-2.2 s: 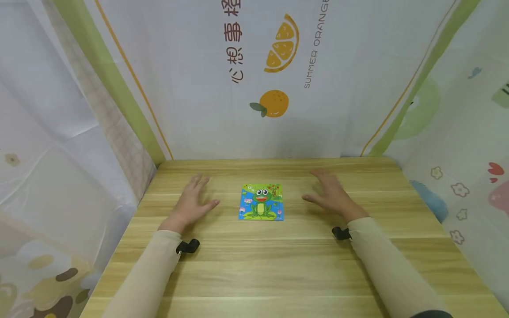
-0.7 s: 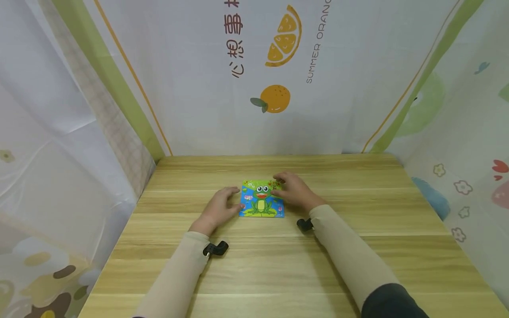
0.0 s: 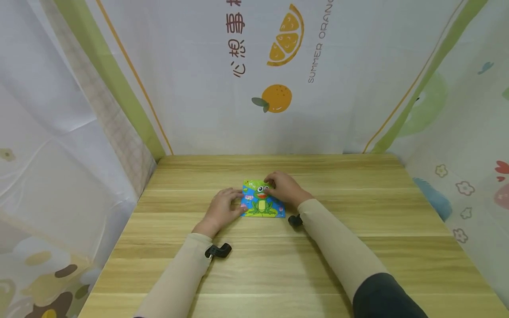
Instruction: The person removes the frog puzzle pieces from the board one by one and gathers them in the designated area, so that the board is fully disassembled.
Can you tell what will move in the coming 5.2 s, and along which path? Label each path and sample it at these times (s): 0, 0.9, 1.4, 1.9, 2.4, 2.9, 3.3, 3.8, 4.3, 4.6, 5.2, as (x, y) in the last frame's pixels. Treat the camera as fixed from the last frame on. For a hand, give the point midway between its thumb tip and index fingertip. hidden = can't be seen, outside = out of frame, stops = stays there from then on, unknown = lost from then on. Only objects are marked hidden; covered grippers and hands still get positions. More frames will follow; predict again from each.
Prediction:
green and blue corner puzzle piece: (249, 186) (249, 186) (249, 187) (249, 186) (249, 186) (250, 185) (251, 185) (259, 185) (274, 184) (283, 186) (294, 189)
right hand: (260, 187) (251, 188) (252, 188) (252, 188) (252, 186) (251, 185) (251, 184) (259, 182) (275, 181) (284, 182) (295, 185)

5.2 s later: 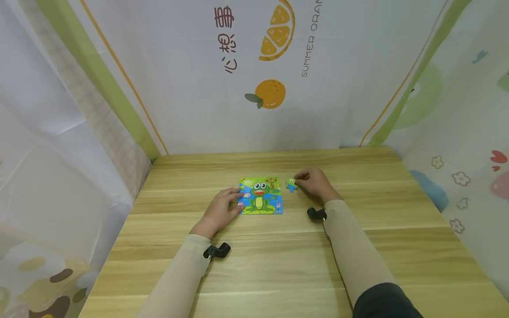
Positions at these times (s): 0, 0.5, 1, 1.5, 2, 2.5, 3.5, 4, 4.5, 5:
right hand: (292, 181) (295, 181) (295, 181) (295, 181) (295, 181) (296, 179) (267, 181) (261, 184) stops

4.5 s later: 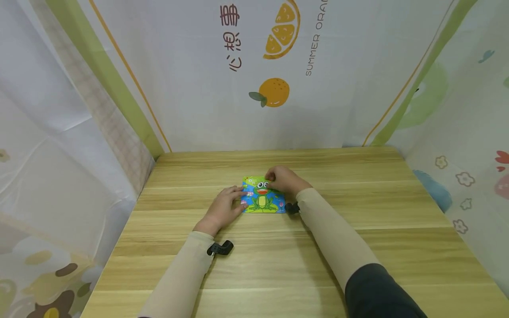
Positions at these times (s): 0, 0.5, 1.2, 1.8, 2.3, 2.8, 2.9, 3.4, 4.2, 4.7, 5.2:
frog eyes puzzle piece: (262, 184) (262, 184) (262, 184) (262, 184) (263, 184) (263, 183) (263, 183) (264, 183) (275, 180) (283, 181) (296, 180)
right hand: (262, 184) (262, 184) (262, 185) (264, 187) (263, 181) (263, 180) (263, 180) (263, 180) (276, 178) (285, 179) (298, 179)

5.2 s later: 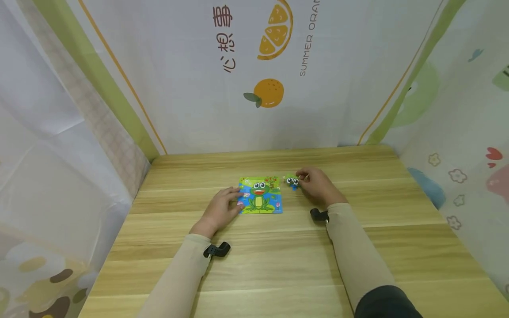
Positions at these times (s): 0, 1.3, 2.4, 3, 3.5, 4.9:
frog eyes puzzle piece: (292, 180) (311, 184) (312, 185) (310, 185) (310, 185) hidden
left hand: (241, 201) (240, 200) (241, 201) (241, 201) (241, 199) (264, 199)
right hand: (294, 179) (312, 181) (313, 182) (314, 180) (302, 178) (269, 184)

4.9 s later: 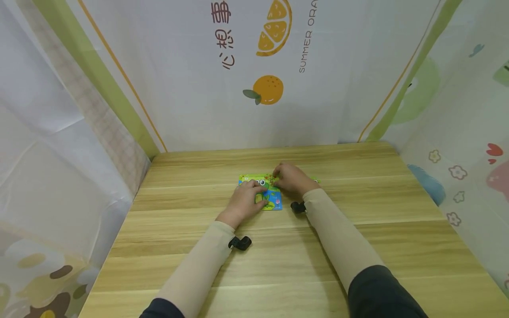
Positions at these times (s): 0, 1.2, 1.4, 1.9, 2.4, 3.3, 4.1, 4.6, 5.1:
green corner puzzle piece with cattails: (271, 179) (272, 179) (272, 180) (272, 180) (274, 180) (292, 178) (316, 179) (327, 182) (328, 182)
right hand: (269, 182) (268, 181) (269, 181) (269, 181) (271, 181) (289, 179) (316, 179) (326, 181) (326, 182)

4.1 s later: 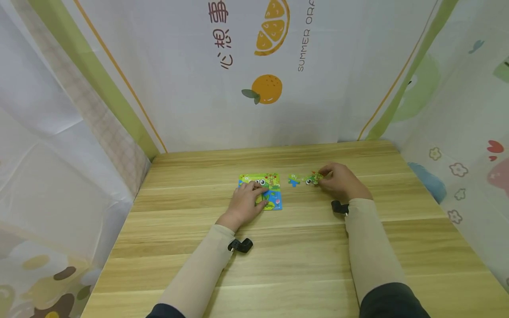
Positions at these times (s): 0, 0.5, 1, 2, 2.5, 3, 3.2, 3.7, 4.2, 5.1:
green corner puzzle piece with cattails: (316, 178) (327, 180) stops
left hand: (265, 195) (265, 196) (265, 196) (262, 194) (248, 195) (240, 198) stops
right hand: (316, 178) (326, 180) (327, 181) (326, 177) (322, 175) (302, 174) (293, 176) (271, 181) (254, 186) (247, 192)

